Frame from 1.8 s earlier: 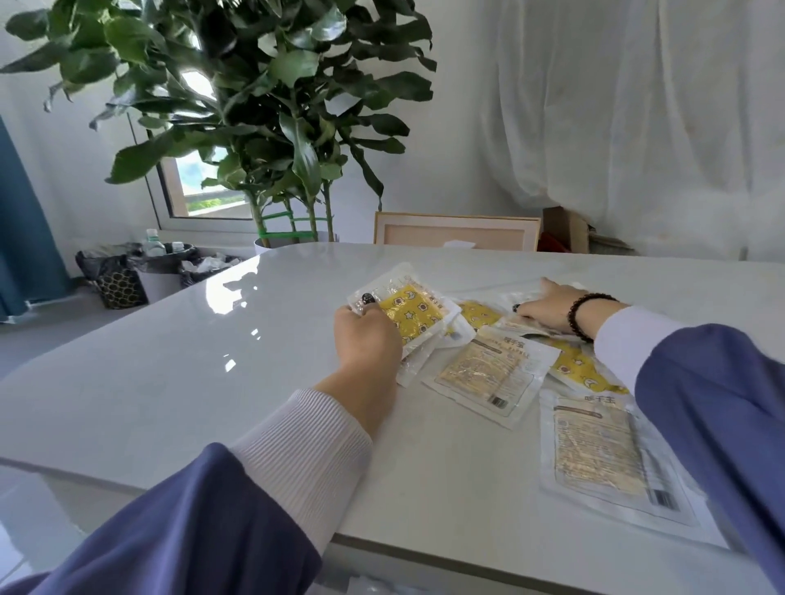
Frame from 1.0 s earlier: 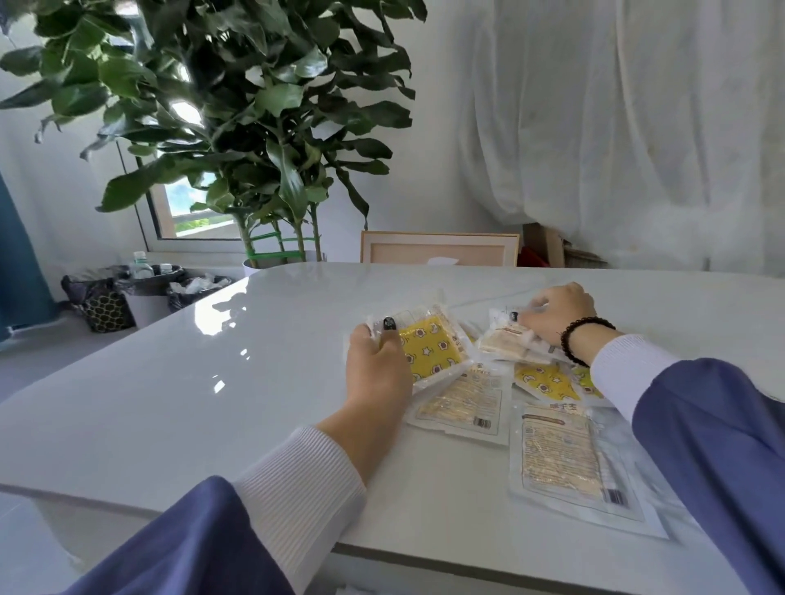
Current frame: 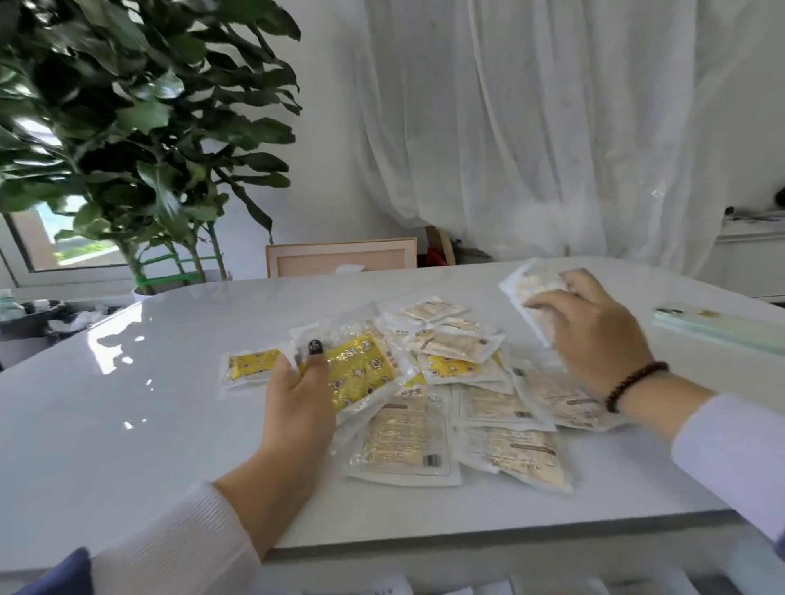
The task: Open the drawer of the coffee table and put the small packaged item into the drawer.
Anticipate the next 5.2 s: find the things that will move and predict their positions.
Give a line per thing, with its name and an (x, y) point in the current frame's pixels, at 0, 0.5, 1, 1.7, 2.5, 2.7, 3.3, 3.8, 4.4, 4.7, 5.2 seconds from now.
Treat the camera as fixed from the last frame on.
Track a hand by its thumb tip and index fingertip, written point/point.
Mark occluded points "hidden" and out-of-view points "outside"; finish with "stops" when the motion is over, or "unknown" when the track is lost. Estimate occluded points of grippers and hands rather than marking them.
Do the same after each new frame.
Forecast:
stack of yellow patterned packets: (353, 367) (360, 375) (410, 412) (384, 387) (370, 381) (375, 387) (387, 403) (364, 427) (358, 403) (375, 400) (371, 377)
bunch of yellow patterned packets: hidden (441, 359) (448, 335) (440, 353) (455, 328) (446, 340) (432, 361) (412, 376) (425, 399) (447, 405) (502, 429)
yellow packet with printed back: (540, 301) hidden hidden hidden hidden hidden (570, 377) stops
left hand: (318, 337)/(331, 344) (328, 355)/(337, 361) (428, 414)/(373, 340) (380, 383)/(353, 339) (363, 366)/(301, 301) (369, 374)/(381, 340) (378, 369)/(398, 374) (391, 358)/(379, 373) (398, 380)/(393, 394) (428, 415)/(412, 397) (375, 369)/(368, 354)
right hand: (550, 306)/(532, 308) (459, 341)/(472, 355) (481, 319)/(497, 329) (435, 357)/(424, 340) (462, 337)/(487, 294) (453, 356)/(476, 304) (447, 359)/(433, 330) (445, 380)/(414, 331) (434, 383)/(426, 330) (450, 410)/(439, 393) (481, 416)/(468, 397)

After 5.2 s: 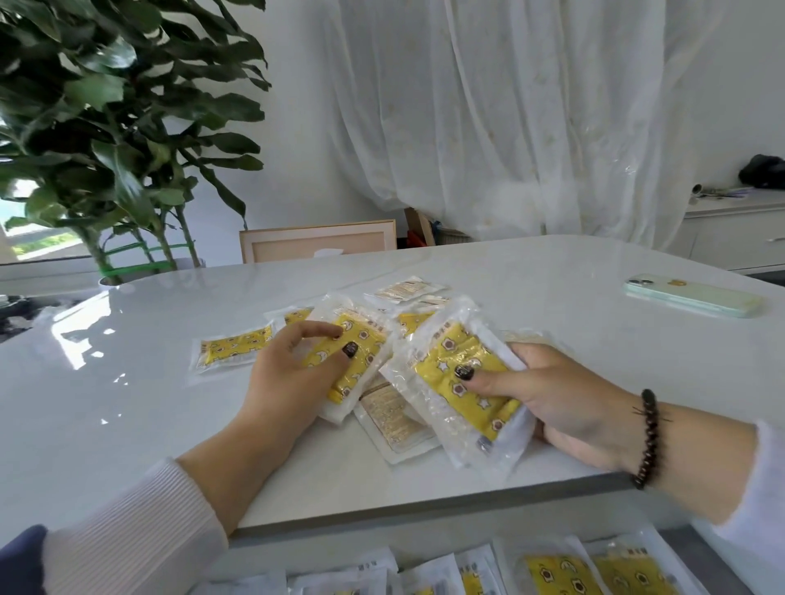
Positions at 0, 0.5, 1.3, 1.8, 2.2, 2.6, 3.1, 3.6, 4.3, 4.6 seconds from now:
stack of yellow patterned packets: (347, 353) (354, 372) outside outside outside (473, 565) (457, 568) outside outside outside
bunch of yellow patterned packets: (469, 380) (459, 365) outside outside outside outside stops
left hand: (351, 345)/(343, 330) (352, 348)/(351, 337) outside/(415, 586) outside (553, 577)/(563, 568) (460, 575)/(432, 521) (434, 593)/(425, 532) outside outside outside/(85, 590)
right hand: (458, 385)/(446, 368) (453, 368)/(440, 336) (663, 571)/outside (664, 562)/(721, 594) (669, 563)/(706, 579) (615, 554)/(608, 555) (506, 545)/(492, 562) outside outside outside

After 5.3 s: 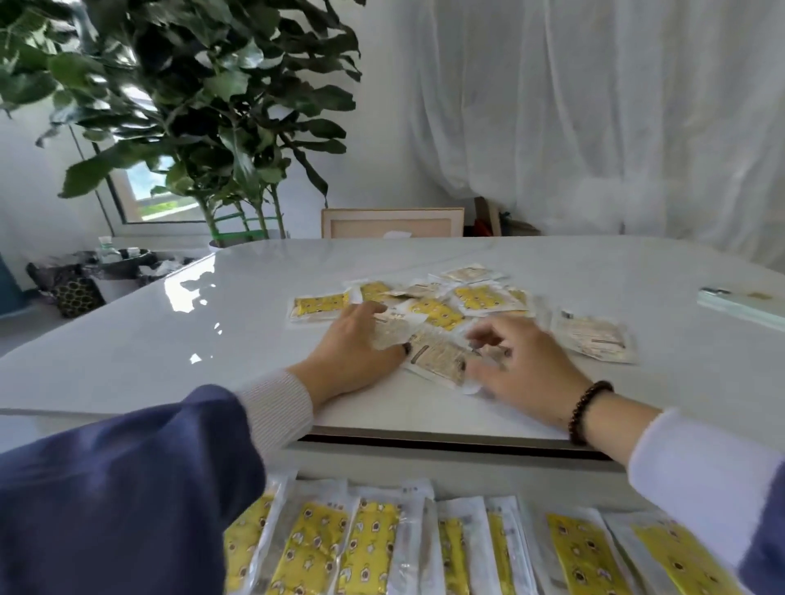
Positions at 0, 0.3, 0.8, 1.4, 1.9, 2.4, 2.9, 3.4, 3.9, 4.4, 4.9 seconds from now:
yellow packet with printed back: (390, 330) (398, 328) (369, 308) (394, 322) (376, 289) (381, 291) (373, 287) (354, 280) stops
yellow packet with printed back: (442, 357) (437, 352) (461, 317) (441, 328) (379, 286) (384, 289) (376, 285) (356, 279) stops
pair of yellow patterned packets: (433, 312) (433, 312) (433, 312) (433, 312) (433, 312) (433, 312) (433, 312) (433, 312) (419, 314) (443, 325) (430, 339)
left hand: (409, 344)/(387, 309) (387, 340)/(393, 312) (363, 320)/(359, 311) (409, 356)/(416, 340) (371, 308)/(371, 303) (372, 311)/(374, 299) (365, 307)/(367, 295) (351, 303)/(344, 285) (351, 301)/(344, 285) (352, 304)/(345, 290) (355, 306)/(349, 293)
right hand: (459, 357)/(461, 340) (434, 374)/(447, 339) (500, 316)/(483, 312) (469, 322)/(500, 337) (467, 335)/(482, 322) (472, 322)/(471, 322) (450, 323)/(474, 332) (452, 334)/(460, 307) (410, 347)/(409, 311) (417, 375)/(418, 352) (403, 357)/(408, 335)

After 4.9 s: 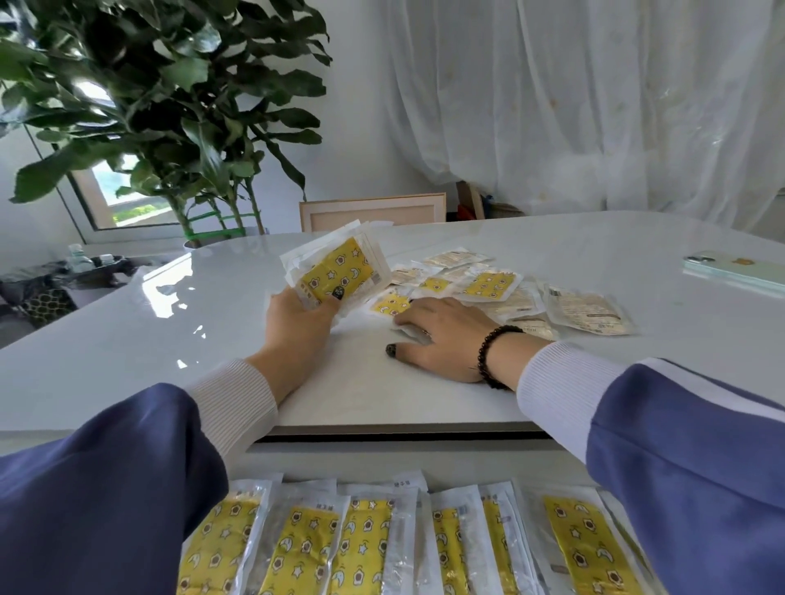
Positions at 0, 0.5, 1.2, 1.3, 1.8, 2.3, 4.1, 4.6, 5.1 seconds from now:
yellow packet with printed back: (336, 271) (338, 271) (348, 268) (335, 262) (340, 262) (336, 269) (519, 540) (511, 561) (523, 551)
yellow packet with printed back: (339, 270) (340, 269) (350, 267) (337, 261) (342, 260) (338, 268) (519, 538) (511, 558) (523, 548)
pair of yellow patterned packets: (415, 326) (417, 354) (403, 334) (402, 331) (394, 331) (427, 316) (727, 544) (690, 536) (699, 520)
left hand: (334, 296)/(326, 284) (336, 296)/(329, 281) (345, 289)/(348, 281) (336, 285)/(337, 278) (335, 294)/(342, 277) (333, 293)/(332, 277) outside outside outside
right hand: (386, 346)/(391, 323) (419, 340)/(394, 315) (388, 349)/(388, 292) (387, 343)/(402, 281) (370, 346)/(398, 269) (407, 309)/(414, 265) (690, 520)/(709, 510) (684, 513)/(714, 487) (627, 503)/(594, 459)

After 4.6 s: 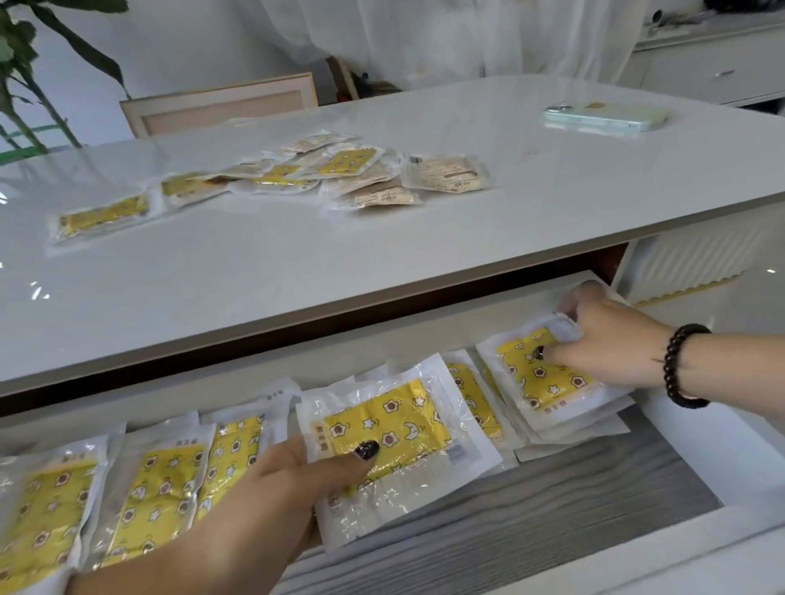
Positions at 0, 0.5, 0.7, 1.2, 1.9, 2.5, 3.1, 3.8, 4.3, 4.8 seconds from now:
yellow packet with printed back: (445, 174) (445, 174) (445, 174) (445, 174) (445, 174) (445, 174) (445, 174) (425, 165) (439, 131) (415, 177)
yellow packet with printed back: (386, 436) (395, 424) (418, 399) (442, 388) (460, 392) (468, 384) stops
yellow packet with printed back: (386, 433) (395, 421) (418, 397) (442, 386) (460, 389) (468, 384) stops
pair of yellow patterned packets: (543, 368) (530, 352) stops
yellow patterned packet: (346, 162) (346, 162) (346, 162) (346, 162) (346, 162) (346, 162) (346, 160) (301, 193) (297, 204) (308, 210)
left hand: (402, 494)/(382, 477) (400, 470)/(392, 466) (403, 420)/(411, 428) (416, 384)/(384, 363) (435, 409)/(404, 386) (429, 345)/(429, 330) (341, 166)/(330, 136) (272, 208)/(291, 194) (286, 204)/(257, 157) (244, 192)/(226, 173)
right hand: (537, 350)/(563, 322) (466, 352)/(445, 319) (434, 395)/(403, 315) (494, 394)/(469, 377) (471, 403)/(438, 387) (460, 352)/(436, 365) (443, 123)/(433, 123) (402, 181)/(425, 175) (449, 129)/(442, 118) (428, 151)/(433, 120)

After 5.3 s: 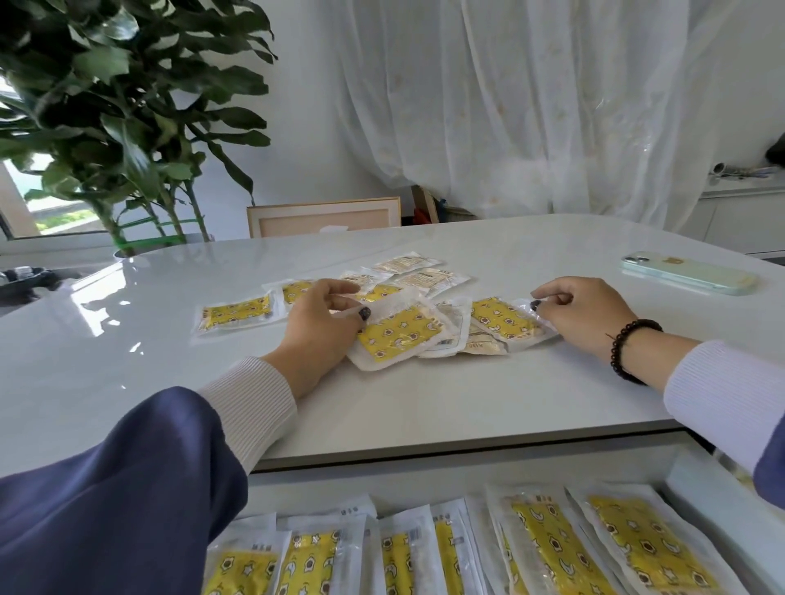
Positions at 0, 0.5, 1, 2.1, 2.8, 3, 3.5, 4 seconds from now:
yellow packet with printed back: (507, 319) (515, 304) (394, 295) (345, 282) (341, 303) (343, 304) (341, 301) hidden
yellow patterned packet: (400, 332) (372, 313) (346, 298) (345, 296) (341, 312) (343, 313) (344, 311) hidden
pair of yellow packets with printed backs: (462, 334) (462, 334) hidden (426, 316) (427, 309) (420, 310) (440, 267) (392, 295)
left hand: (364, 308)/(358, 287) (359, 303)/(343, 282) (330, 286)/(329, 285) (349, 314)/(304, 240) (345, 314)/(345, 283) (345, 315)/(355, 292) (338, 314)/(359, 301) (379, 315)/(365, 314)
right hand: (531, 302)/(532, 291) (503, 306)/(526, 292) (405, 293)/(425, 278) (434, 312)/(453, 269) (421, 323)/(420, 302) (424, 313)/(404, 290) (481, 250)/(473, 217) (413, 281)/(420, 259)

